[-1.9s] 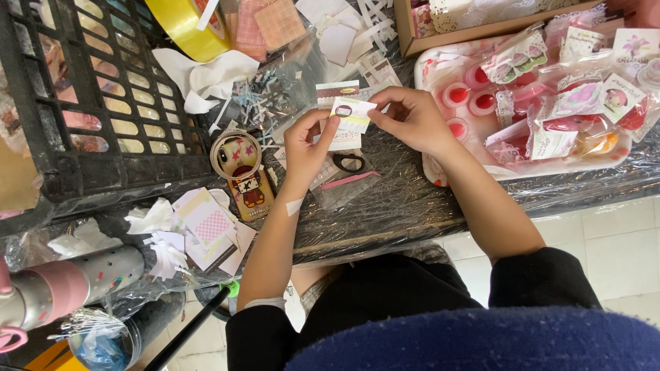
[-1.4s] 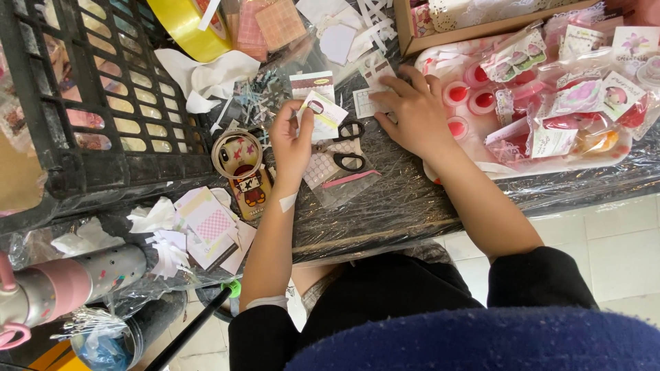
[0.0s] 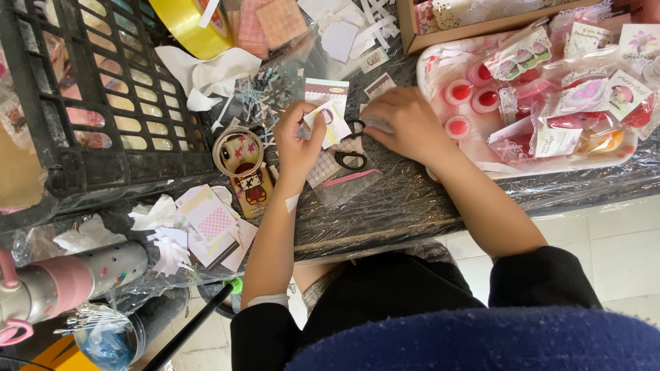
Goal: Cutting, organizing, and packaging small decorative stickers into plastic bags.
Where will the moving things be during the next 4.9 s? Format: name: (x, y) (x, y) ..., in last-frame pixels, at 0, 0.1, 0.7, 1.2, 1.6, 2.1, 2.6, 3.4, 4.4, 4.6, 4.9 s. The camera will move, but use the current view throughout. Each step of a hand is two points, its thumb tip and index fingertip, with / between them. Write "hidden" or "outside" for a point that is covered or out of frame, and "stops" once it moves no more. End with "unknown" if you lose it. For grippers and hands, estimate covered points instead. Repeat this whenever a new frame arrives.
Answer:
white card with brown oval and yellow stripe: (328, 123) (329, 122) (332, 115) (327, 120) (302, 113) (289, 102) (310, 109) (311, 111) (356, 158) (352, 157) (346, 156)
black-handled scissors: (336, 147) (336, 146) (334, 151) (342, 153) (351, 146) (350, 111) (354, 125) (348, 144) (368, 119) (336, 150) (321, 180)
left hand: (320, 114)/(315, 115) (323, 114)/(316, 115) (325, 111)/(320, 109) (318, 113)/(315, 114) (293, 107)/(294, 105) (287, 103)/(276, 93) (315, 114)/(299, 99) (317, 117)/(306, 107) (350, 138)/(342, 123) (313, 119)/(323, 117) (331, 138)/(337, 150)
right hand: (368, 131)/(366, 116) (365, 137)/(363, 125) (353, 160)/(349, 145) (353, 162)/(348, 134) (376, 158)/(356, 124) (371, 139)/(349, 116) (366, 155)/(352, 128) (359, 173)/(348, 146) (387, 134)/(368, 112) (350, 167)/(341, 136) (384, 109)/(390, 74)

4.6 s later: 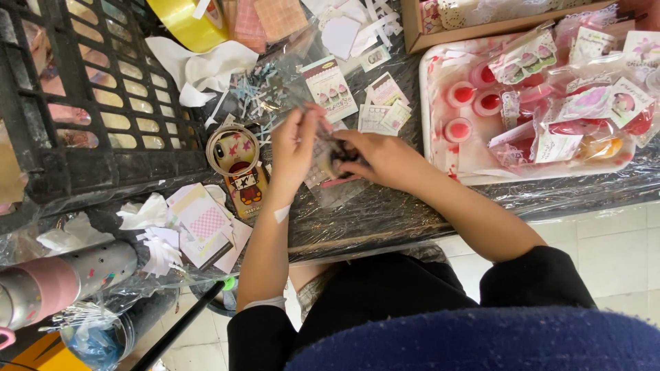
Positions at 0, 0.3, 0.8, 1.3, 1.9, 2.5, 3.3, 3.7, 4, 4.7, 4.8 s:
white card with brown oval and yellow stripe: (352, 155) (346, 153) (336, 151) (336, 152) hidden hidden hidden hidden hidden hidden hidden
black-handled scissors: (336, 147) (321, 178) (368, 198) stops
pink card with dark stripe: (385, 91) (385, 89) (389, 84) (409, 76) (320, 111) (335, 111) hidden hidden hidden hidden hidden
white grid-pattern card: (375, 120) (375, 120) (375, 120) (375, 120) (386, 119) (389, 98) (360, 121) (312, 99) (327, 101) (353, 110) (355, 107)
tiny yellow sticker: (396, 116) (396, 116) (396, 116) (396, 116) (396, 116) (396, 116) hidden hidden hidden (380, 101) (377, 98)
left hand: (313, 115)/(323, 113) (331, 135)/(337, 147) (395, 181)/(389, 164) (342, 155)/(335, 136) (320, 114)/(324, 106) (332, 115)/(337, 107) (360, 132)/(361, 129) (313, 107)/(314, 100) (328, 113)/(330, 108) (351, 122)/(332, 88) (356, 125)/(351, 105)
right hand: (350, 165)/(341, 133) (386, 105)/(393, 70) (395, 88)/(398, 73) (415, 72)/(419, 59) (387, 128)/(388, 100) (397, 98)/(395, 99) (372, 122)/(386, 116) (394, 137)/(393, 119) (398, 133)/(398, 118) (383, 112)/(384, 106) (381, 109)/(380, 102)

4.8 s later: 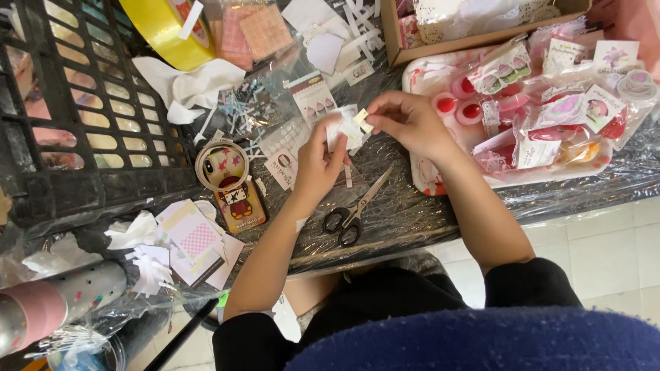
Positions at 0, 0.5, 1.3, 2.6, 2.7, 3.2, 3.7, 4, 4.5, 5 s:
white grid-pattern card: (343, 127) (343, 125) (343, 122) (335, 119) (335, 118) (334, 120) (333, 120) (342, 126) (345, 131) (361, 110)
tiny yellow sticker: (363, 121) (354, 135) (345, 120) (335, 119) (333, 118) (331, 119) (330, 121) (341, 126) hidden hidden
small pale sticker with cartoon face: (359, 72) (359, 72) (369, 68) (370, 98) (369, 100) (366, 95) (367, 92) (354, 117) (351, 126) (365, 106)
left hand: (346, 141)/(341, 121) (353, 144)/(351, 134) (342, 132)/(320, 96) (335, 131)/(316, 98) (333, 130)/(308, 96) (331, 130)/(327, 119) (331, 130)/(328, 121) (341, 137)/(339, 124) (349, 144)/(348, 131) (318, 127)/(294, 106)
right hand: (370, 124)/(369, 118) (362, 137)/(362, 129) (387, 99)/(377, 75) (382, 112)/(376, 90) (381, 110)/(375, 90) (377, 108)/(381, 103) (372, 110)/(376, 109) (361, 135)/(363, 131) (360, 143)/(366, 127) (372, 118)/(376, 92)

